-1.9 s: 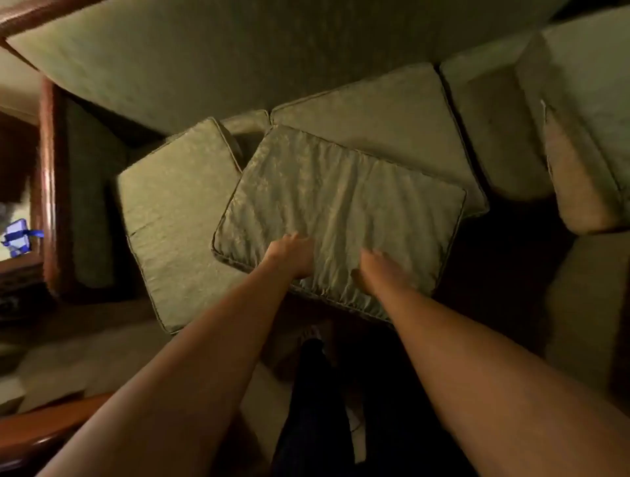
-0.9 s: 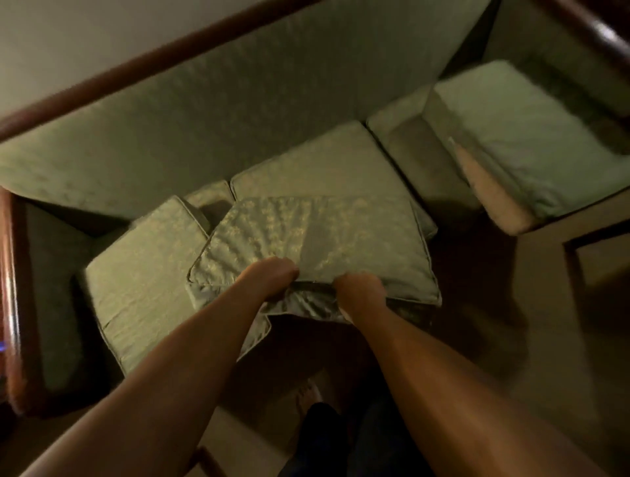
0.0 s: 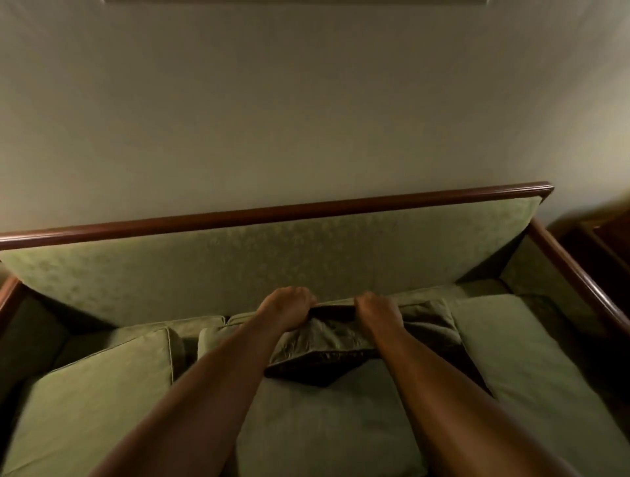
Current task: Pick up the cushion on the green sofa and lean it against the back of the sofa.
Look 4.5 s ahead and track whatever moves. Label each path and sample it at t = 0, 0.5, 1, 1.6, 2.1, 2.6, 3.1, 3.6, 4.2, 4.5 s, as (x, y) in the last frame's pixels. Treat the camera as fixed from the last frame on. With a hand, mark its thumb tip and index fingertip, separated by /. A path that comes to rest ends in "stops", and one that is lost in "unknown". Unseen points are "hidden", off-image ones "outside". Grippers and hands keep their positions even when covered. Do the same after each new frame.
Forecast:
green patterned cushion: (333, 339) (310, 338) (305, 309) (302, 298) (302, 295) (312, 262) stops
left hand: (307, 306)/(312, 303) (307, 305)/(313, 304) (302, 290)/(292, 246) (282, 246)/(285, 218) (281, 236)/(286, 213) (224, 292)/(205, 255) outside outside outside outside
right hand: (358, 310)/(358, 305) (343, 351)/(336, 299) (337, 273)/(327, 236) (312, 249)/(314, 217) (318, 247)/(315, 216) (245, 282)/(230, 249) (87, 437)/(50, 397) outside outside outside

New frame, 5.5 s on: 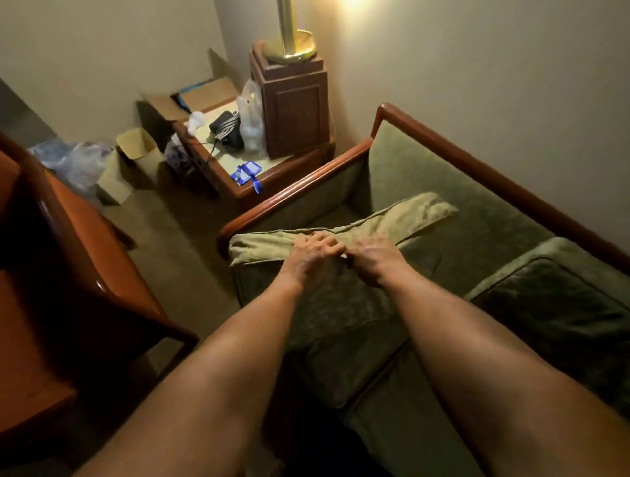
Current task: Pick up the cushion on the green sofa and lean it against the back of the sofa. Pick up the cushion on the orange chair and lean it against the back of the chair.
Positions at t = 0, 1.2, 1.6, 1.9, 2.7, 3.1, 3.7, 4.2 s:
green patterned cushion: (340, 275) (348, 268) (362, 261) (407, 218) (415, 213) (495, 273) stops
left hand: (341, 261)/(343, 249) (345, 256)/(357, 216) (373, 222)/(377, 213) (428, 167)/(432, 167) (441, 159)/(456, 149) (511, 195)/(533, 189) outside unknown
right hand: (351, 256)/(347, 257) (385, 262)/(387, 229) (406, 249)/(407, 228) (449, 205)/(457, 180) (474, 175)/(478, 162) (520, 222)/(541, 214) outside unknown

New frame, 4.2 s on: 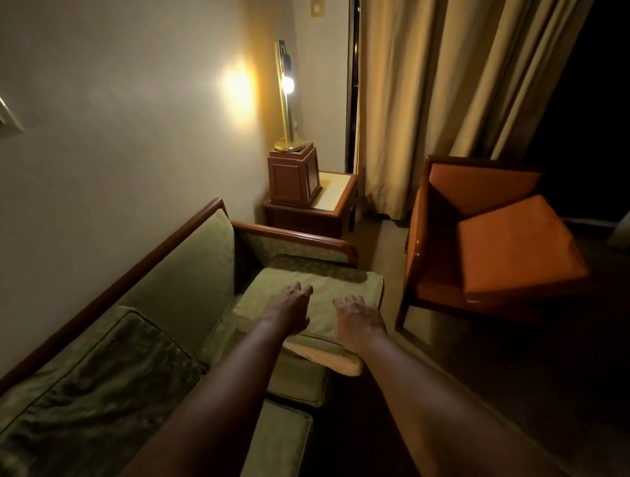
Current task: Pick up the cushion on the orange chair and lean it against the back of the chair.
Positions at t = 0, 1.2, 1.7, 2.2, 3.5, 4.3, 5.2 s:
green patterned cushion: (315, 305) (315, 305) (312, 301) (289, 273) (231, 258) (204, 243) (205, 232)
left hand: (309, 316)/(311, 288) (315, 251)/(316, 248) (315, 258)/(313, 263) (264, 241)/(261, 245) (218, 268)/(199, 252) (181, 248)/(169, 239) (266, 208)/(261, 197)
right hand: (340, 319)/(334, 300) (330, 260)/(330, 258) (331, 266)/(329, 268) (282, 242)/(278, 242) (239, 257)/(215, 246) (205, 235)/(191, 231) (272, 204)/(267, 197)

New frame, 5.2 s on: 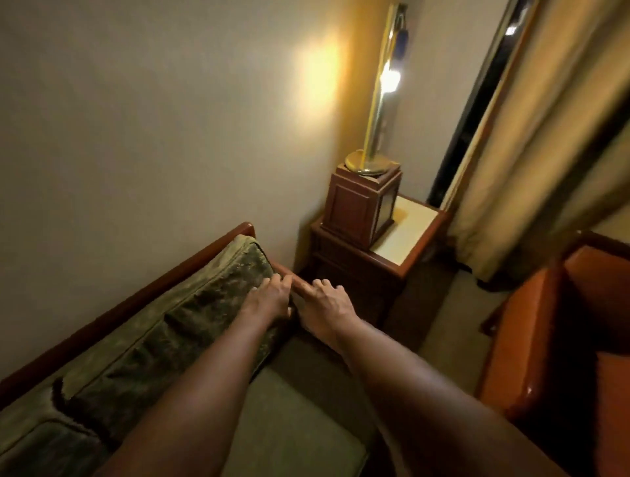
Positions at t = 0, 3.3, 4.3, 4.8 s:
orange cushion: (614, 413) outside outside outside
left hand: (290, 306)/(290, 280) outside outside outside
right hand: (301, 307)/(299, 284) outside outside outside

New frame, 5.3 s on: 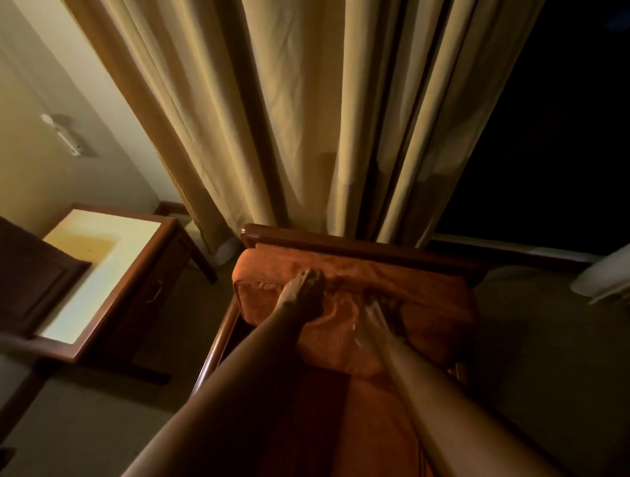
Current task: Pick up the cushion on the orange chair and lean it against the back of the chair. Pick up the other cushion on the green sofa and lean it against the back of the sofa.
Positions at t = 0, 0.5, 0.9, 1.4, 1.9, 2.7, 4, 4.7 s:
left hand: (322, 303)/(319, 272) (256, 340)/(256, 293) outside unknown
right hand: (355, 318)/(358, 293) (277, 326)/(278, 295) outside unknown

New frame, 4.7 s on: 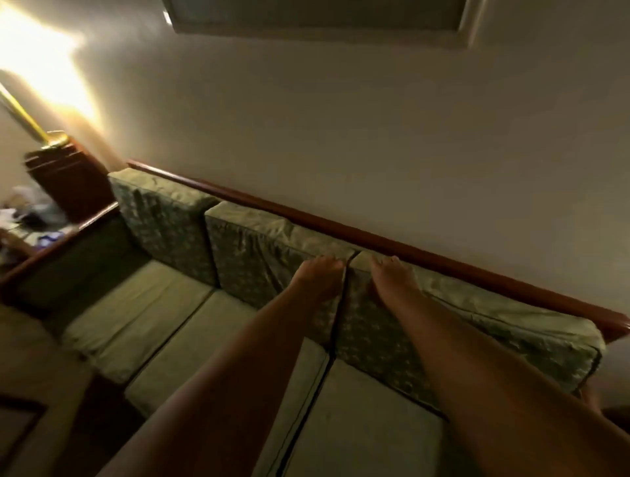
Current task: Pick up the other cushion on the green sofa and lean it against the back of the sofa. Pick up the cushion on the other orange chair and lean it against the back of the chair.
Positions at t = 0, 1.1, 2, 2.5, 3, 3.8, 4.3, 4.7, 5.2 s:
left hand: (339, 275)/(339, 265) outside outside unknown
right hand: (380, 279)/(374, 256) outside outside outside outside outside outside outside outside

